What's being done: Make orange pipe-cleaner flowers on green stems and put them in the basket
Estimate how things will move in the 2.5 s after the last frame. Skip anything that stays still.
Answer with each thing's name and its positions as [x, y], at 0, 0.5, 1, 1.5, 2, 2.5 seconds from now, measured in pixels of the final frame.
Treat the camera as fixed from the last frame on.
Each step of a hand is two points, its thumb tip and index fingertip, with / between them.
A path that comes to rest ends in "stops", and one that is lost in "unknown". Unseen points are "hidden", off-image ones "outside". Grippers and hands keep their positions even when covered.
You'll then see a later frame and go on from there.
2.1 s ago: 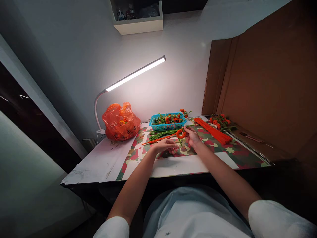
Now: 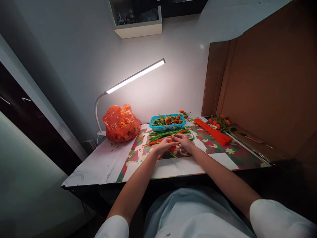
orange pipe-cleaner flower with green stem: [172, 143] [171, 141] [171, 141] [173, 142] [174, 135] [178, 138]
left hand: [178, 143]/[176, 146] [174, 135]/[173, 140] [172, 136]/[176, 139] [175, 138]/[176, 141] [176, 138]/[175, 139] [180, 147]/[179, 144]

